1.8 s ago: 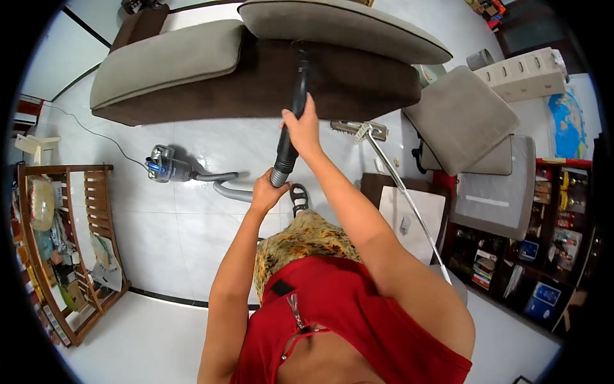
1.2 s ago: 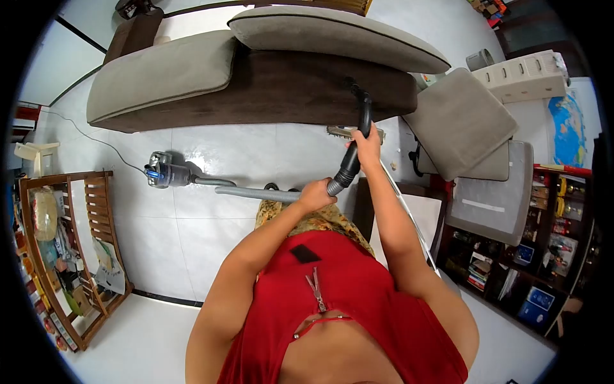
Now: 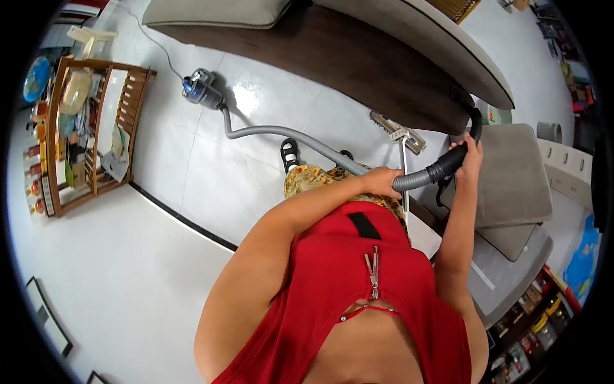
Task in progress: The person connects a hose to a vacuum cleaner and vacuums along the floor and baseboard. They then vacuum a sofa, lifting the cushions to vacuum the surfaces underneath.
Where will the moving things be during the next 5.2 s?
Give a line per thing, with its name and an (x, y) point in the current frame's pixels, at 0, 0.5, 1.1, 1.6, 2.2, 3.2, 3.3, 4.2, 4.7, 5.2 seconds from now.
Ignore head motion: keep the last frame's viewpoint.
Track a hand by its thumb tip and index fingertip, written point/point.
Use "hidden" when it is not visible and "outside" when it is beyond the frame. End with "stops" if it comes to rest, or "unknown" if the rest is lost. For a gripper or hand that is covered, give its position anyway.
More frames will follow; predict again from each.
black vacuum nozzle handle with gray hose: (461, 154) (399, 112) (450, 144) (443, 157) (400, 132) (457, 154) (468, 170) (449, 146) (475, 155) (474, 175)
left hand: (398, 199)/(401, 180) (329, 195)/(328, 179) (345, 199)/(347, 183) (329, 197)/(334, 192) (320, 204)/(316, 193) (342, 194)/(344, 179) (348, 192)/(352, 178) (332, 195)/(325, 183) (350, 182)/(351, 169) (344, 195)/(345, 181)
right hand: (465, 131)/(466, 133) (405, 89)/(411, 79) (453, 126)/(471, 116) (448, 141)/(464, 127) (408, 120)/(422, 100) (466, 139)/(480, 130) (478, 156)/(489, 151) (462, 132)/(476, 126) (489, 143)/(499, 141) (490, 168)/(501, 161)

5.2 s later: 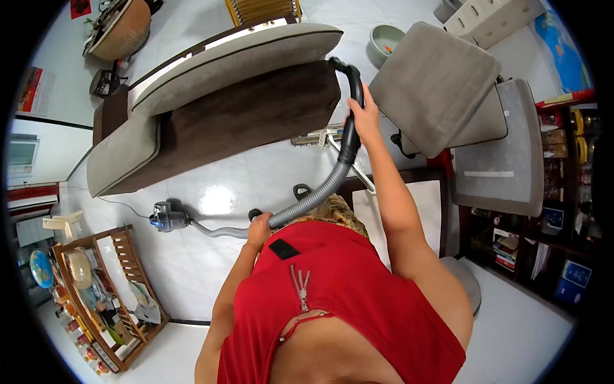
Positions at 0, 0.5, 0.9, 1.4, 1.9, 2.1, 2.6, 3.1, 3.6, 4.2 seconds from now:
black vacuum nozzle handle with gray hose: (354, 119) (345, 142) (263, 182) (303, 167) (201, 199) (231, 181) (216, 175) (237, 140) (253, 151) (259, 142)
left hand: (278, 226)/(271, 216) (276, 245)/(270, 236) (267, 279)/(260, 275) (265, 269)/(258, 262) (256, 289)/(248, 284) (258, 278)/(250, 272) (263, 273)/(253, 267) (265, 251)/(255, 244) (276, 256)/(270, 246) (276, 246)/(269, 235)
right hand: (348, 102)/(361, 84) (337, 128)/(348, 108) (242, 178)/(247, 149) (295, 144)/(310, 118) (182, 199)/(178, 173) (215, 176)/(213, 150) (194, 175)/(190, 146) (222, 134)/(220, 109) (233, 159)/(224, 128) (240, 156)/(224, 127)

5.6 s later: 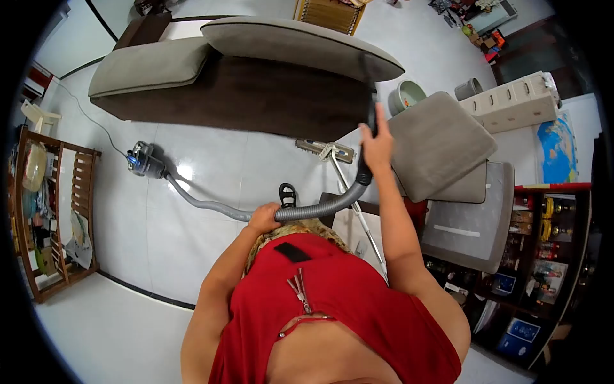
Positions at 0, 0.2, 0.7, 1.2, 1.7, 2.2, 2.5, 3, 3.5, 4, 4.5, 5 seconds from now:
black vacuum nozzle handle with gray hose: (369, 139) (296, 140) (341, 154) (244, 136) (279, 146) (256, 100) (261, 99) (253, 81) (202, 84) (193, 81) (182, 81) (182, 74)
long gray sofa back cushion: (151, 65) (151, 65) (151, 65) (151, 65) (151, 65) (151, 65) (151, 65) (151, 65) (150, 67) (151, 43) (158, 39) (143, 56)
left hand: (279, 223)/(279, 211) (267, 245)/(265, 232) (269, 242)/(269, 230) (257, 247)/(251, 235) (255, 250)/(251, 236) (248, 216)/(245, 204) (250, 209)/(254, 202) (177, 100)/(182, 103) (147, 73)/(154, 78) (151, 27)/(156, 38) (163, 13)/(164, 25) (141, 53)/(148, 61)
right hand: (362, 129)/(379, 105) (281, 132)/(286, 103) (331, 141)/(340, 122) (230, 134)/(229, 111) (258, 134)/(265, 109) (238, 90)/(241, 69) (235, 86)/(238, 65) (246, 79)/(252, 61) (201, 96)/(203, 71) (191, 92)/(195, 69) (183, 92)/(180, 69) (180, 81)/(177, 64)

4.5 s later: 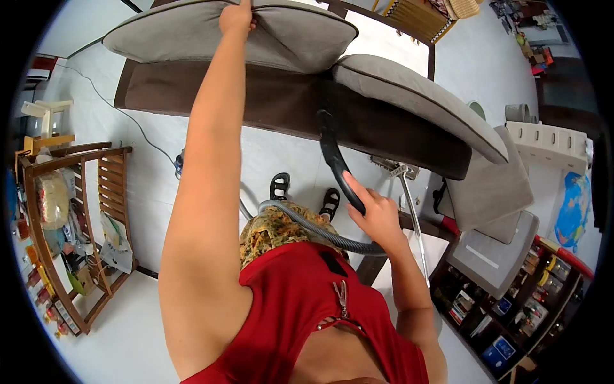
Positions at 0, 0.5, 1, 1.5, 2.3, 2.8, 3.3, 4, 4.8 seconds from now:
black vacuum nozzle handle with gray hose: (352, 194) (341, 169) (347, 180) (346, 182) (336, 190) (325, 186) (323, 183) (366, 151) (383, 182)
long gray sofa back cushion: (230, 35) (214, 72) (221, 39) (226, 38) (215, 56) (216, 48) (227, 31) (227, 36) (229, 37)
left hand: outside/(246, 17) (220, 77)/(231, 88) (238, 13)/(238, 34) (243, 10)/(241, 26) (228, 44)/(230, 63) (229, 32)/(238, 44) outside/(249, 9) (241, 8)/(242, 24) (239, 8)/(241, 21)
right hand: (351, 207)/(349, 173) (337, 179)/(327, 145) (342, 191)/(338, 156) (343, 194)/(338, 158) (334, 201)/(329, 165) (323, 198)/(314, 161) (323, 195)/(313, 157) (355, 161)/(357, 126) (375, 187)/(384, 155)

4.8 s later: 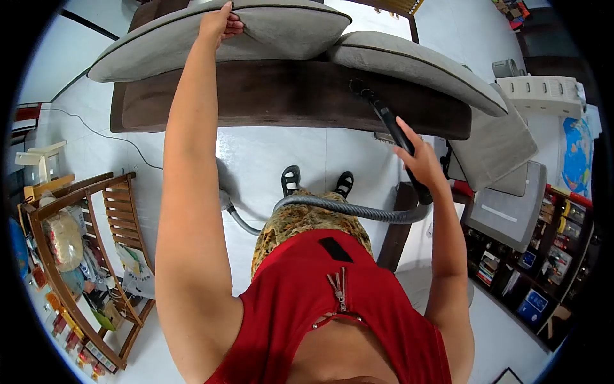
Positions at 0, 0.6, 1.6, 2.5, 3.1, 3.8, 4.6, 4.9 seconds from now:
black vacuum nozzle handle with gray hose: (403, 144) (400, 133) (361, 138) (391, 164) (311, 173) (257, 150) (221, 147) (196, 155)
long gray sofa back cushion: (221, 36) (223, 35) (228, 30) (213, 43) (210, 53) (205, 45) (202, 45) (189, 56)
left hand: (228, 5)/(231, 18) (227, 5)/(232, 19) (223, 4)/(224, 19) (231, 10)/(236, 26) (199, 70)/(196, 77) (175, 48)/(133, 60) (176, 40)/(136, 43) (171, 61)/(133, 59)
right hand: (397, 150)/(398, 118) (387, 131)/(390, 103) (354, 144)/(355, 111) (382, 149)/(397, 127) (303, 182)/(307, 143) (252, 162)/(247, 124) (218, 160)/(208, 125) (197, 167)/(182, 135)

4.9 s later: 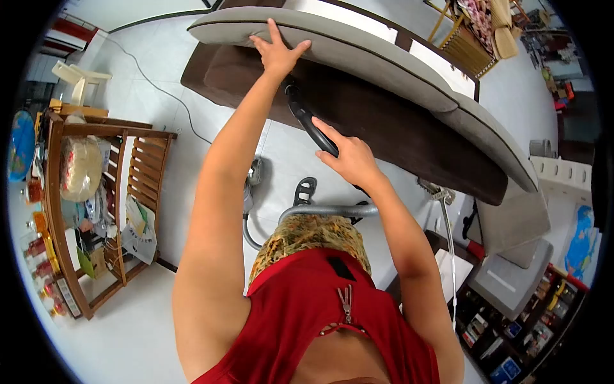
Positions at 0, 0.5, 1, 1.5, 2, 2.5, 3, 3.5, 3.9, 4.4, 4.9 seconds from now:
black vacuum nozzle handle with gray hose: (324, 143) (254, 86) (366, 124) (260, 103) (369, 167) (230, 96) (273, 131) (297, 131) (382, 198) (337, 188) (414, 235)
long gray sofa back cushion: (328, 48) (324, 43) (311, 44) (327, 50) (321, 45) (315, 51) (287, 57) (289, 67) (310, 86) (331, 103) (331, 103)
left hand: (310, 43)/(267, 20) (275, 19)/(272, 14) (273, 19)/(271, 19) (275, 31)/(269, 21) (275, 35)/(270, 21) (265, 31)/(266, 26) (258, 44)/(263, 40) (246, 50)/(251, 52) (258, 74)/(249, 68) (304, 200)/(304, 198) (268, 190)/(252, 182)
right hand: (319, 155)/(317, 119) (253, 99)/(248, 71) (354, 119)/(360, 93) (257, 116)/(255, 87) (360, 163)/(369, 133) (227, 105)/(224, 81) (267, 140)/(262, 108) (291, 140)/(290, 109) (376, 201)/(387, 174) (331, 196)/(336, 166) (408, 235)/(424, 214)

